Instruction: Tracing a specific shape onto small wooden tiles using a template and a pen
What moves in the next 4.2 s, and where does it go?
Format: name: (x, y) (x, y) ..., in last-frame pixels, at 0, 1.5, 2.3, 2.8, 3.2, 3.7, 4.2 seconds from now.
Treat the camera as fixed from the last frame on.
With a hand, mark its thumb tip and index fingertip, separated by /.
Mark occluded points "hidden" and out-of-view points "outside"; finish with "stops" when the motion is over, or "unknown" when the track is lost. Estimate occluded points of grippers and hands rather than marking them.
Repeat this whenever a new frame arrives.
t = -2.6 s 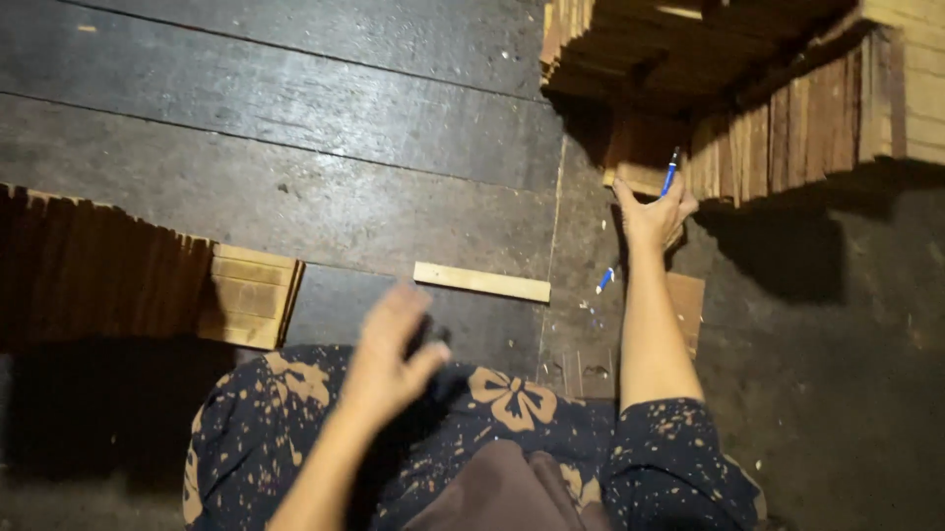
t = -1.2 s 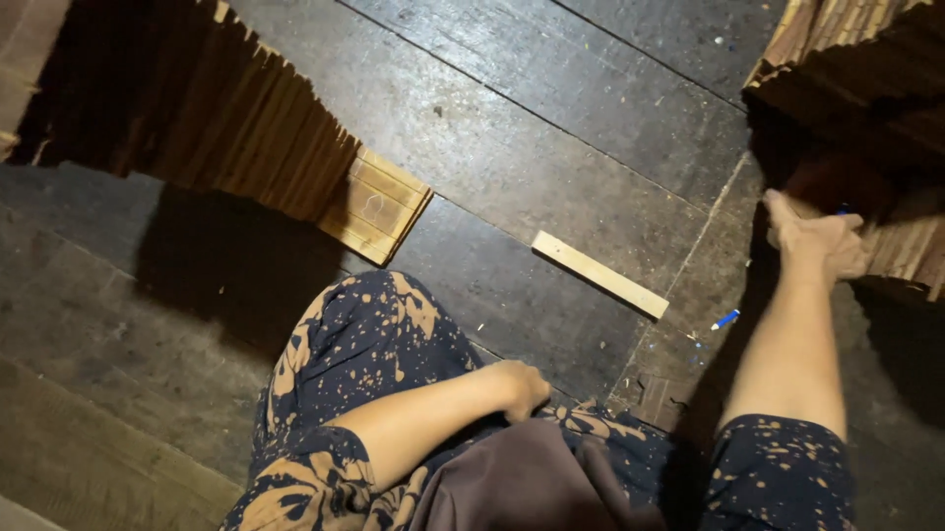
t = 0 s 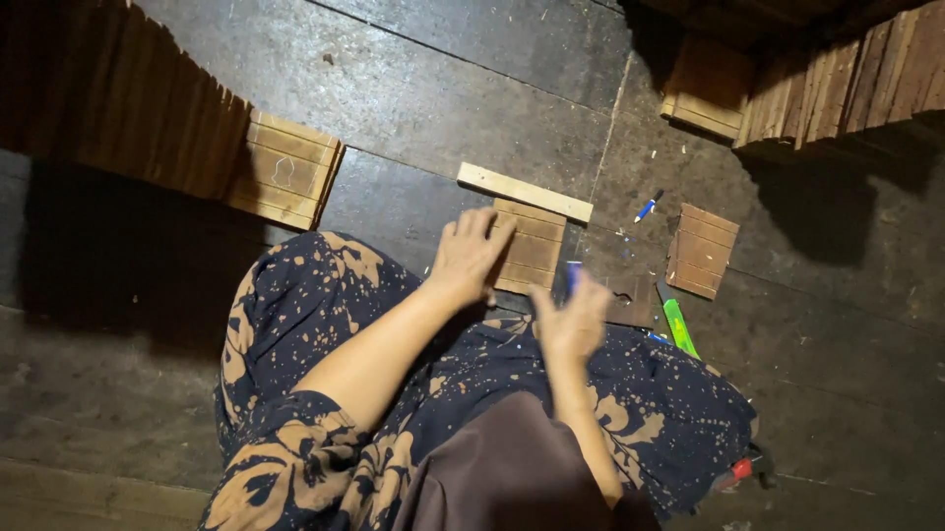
blue pen: (573, 277) (537, 284) (530, 283) (629, 295) (603, 286) (591, 279) (584, 262)
dark brown template with cut-out: (628, 299) (521, 250) (526, 244) stops
left hand: (490, 305)/(513, 222) (484, 256)/(488, 225) (495, 263)/(502, 224) (517, 291)/(529, 241) (519, 287)/(519, 227) stops
right hand: (531, 291)/(575, 272) (516, 300)/(543, 260) (523, 290)/(541, 263) (656, 274)/(613, 270) (593, 265)/(590, 266) (580, 263)/(583, 256) (571, 243)/(577, 236)

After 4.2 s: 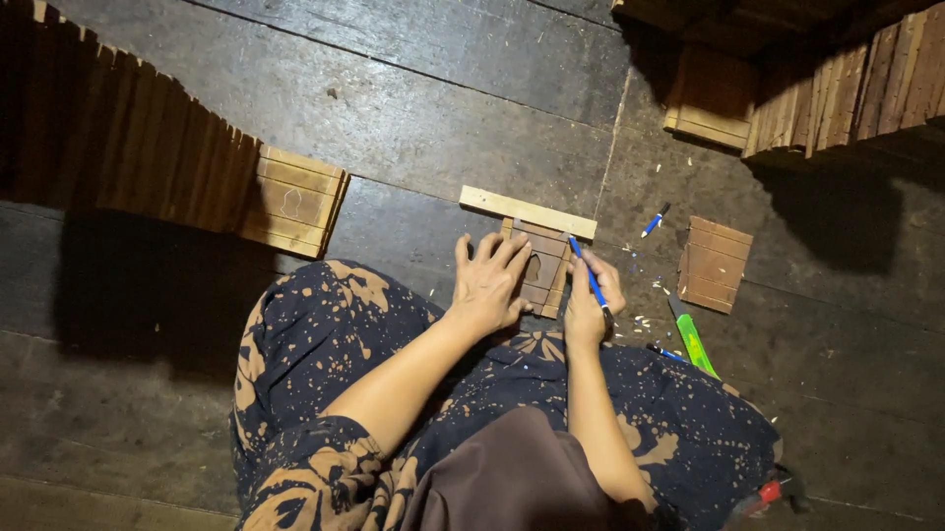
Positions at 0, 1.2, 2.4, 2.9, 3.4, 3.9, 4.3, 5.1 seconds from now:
blue pen: (592, 280) (593, 294) (493, 301) (481, 346) (501, 352) (522, 358) (582, 253) (571, 226)
left hand: (525, 306)/(526, 249) (526, 305)/(527, 248) (528, 206)/(544, 163) (535, 210)/(550, 153) (533, 221)/(551, 156) (530, 246)/(538, 158) (527, 248)/(498, 164) (529, 244)/(504, 164)
right hand: (578, 261)/(584, 254) (573, 275)/(570, 276) (514, 262)/(513, 271) (501, 311)/(496, 309) (516, 264)/(508, 256) (508, 341)/(498, 337) (558, 242)/(568, 236) (542, 226)/(545, 215)

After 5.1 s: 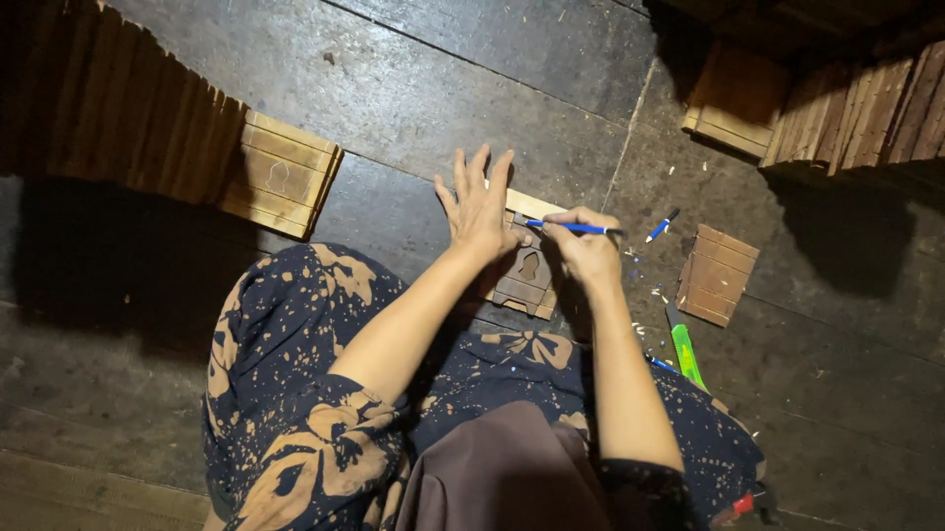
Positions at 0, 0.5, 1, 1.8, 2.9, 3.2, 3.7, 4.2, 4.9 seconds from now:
blue pen: (574, 227) (592, 205) (590, 259) (550, 307) (558, 311) (566, 281) (549, 317) (529, 291) (515, 278)
right hand: (544, 225)/(548, 213) (562, 220)/(566, 210) (572, 248)/(566, 239) (537, 284)/(533, 281) (532, 292)/(534, 291) (537, 279)/(537, 277) (540, 304)/(534, 290) (522, 287)/(519, 280) (516, 270)/(509, 285)

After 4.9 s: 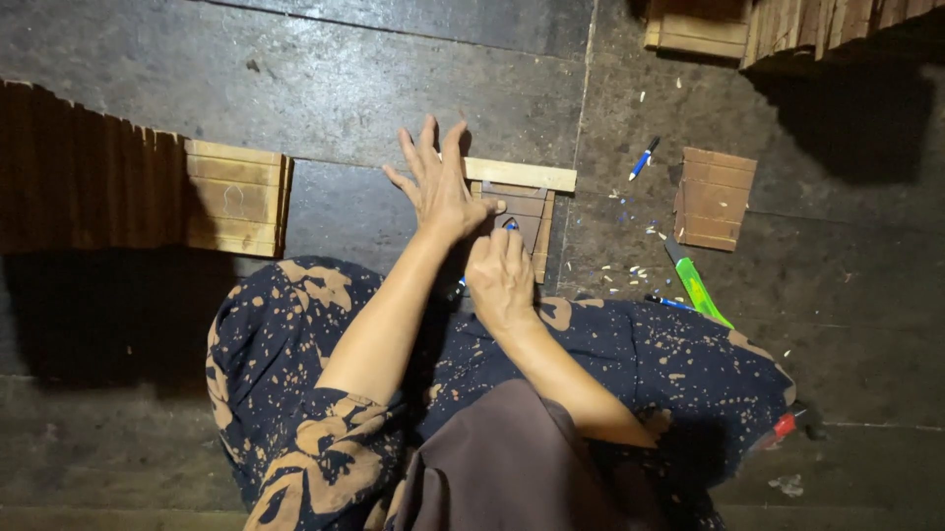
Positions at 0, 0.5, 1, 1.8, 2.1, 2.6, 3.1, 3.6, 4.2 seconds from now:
blue pen: (492, 251) (483, 269) (484, 272) (518, 188) (523, 196) (538, 201) (533, 334) (511, 347) (497, 365)
left hand: (500, 208)/(463, 127) (504, 205)/(463, 125) (503, 203)/(464, 124) (499, 206)/(462, 124) (500, 206)/(463, 124) (498, 209)/(464, 129) (492, 222)/(492, 213) (493, 260)/(495, 211) (492, 258)/(493, 211)
right hand: (491, 243)/(488, 260) (486, 259)/(486, 267) (489, 262)/(488, 268) (516, 212)/(518, 215) (507, 226)/(508, 218) (524, 227)/(519, 221) (514, 313)/(510, 306) (499, 322)/(492, 315) (477, 338)/(466, 333)

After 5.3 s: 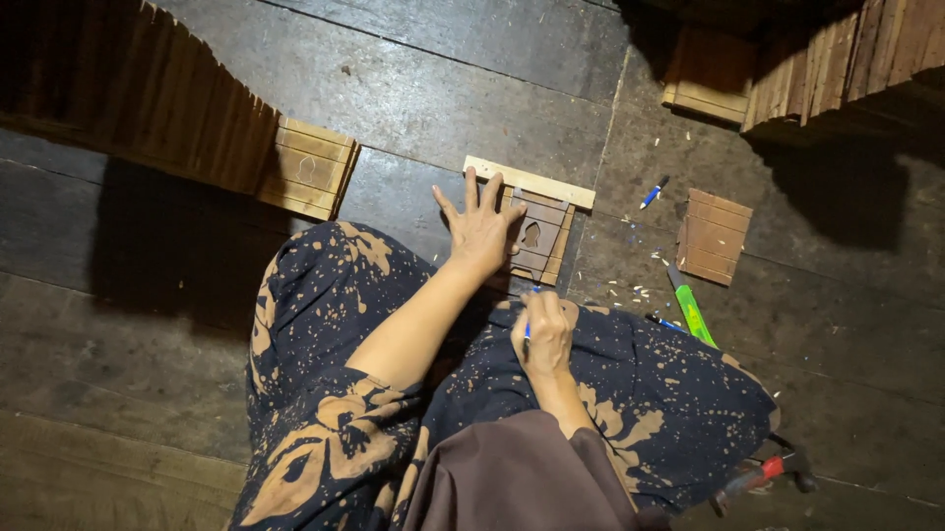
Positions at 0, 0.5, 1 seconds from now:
blue pen: (530, 319) (539, 286) (586, 278)
dark brown template with cut-out: (532, 235) (532, 234) (614, 256)
left hand: (516, 251)/(522, 211) (506, 234)/(501, 215) (504, 224)/(503, 201)
right hand: (531, 307)/(524, 303) (529, 290)/(534, 247) (583, 288)/(603, 275)

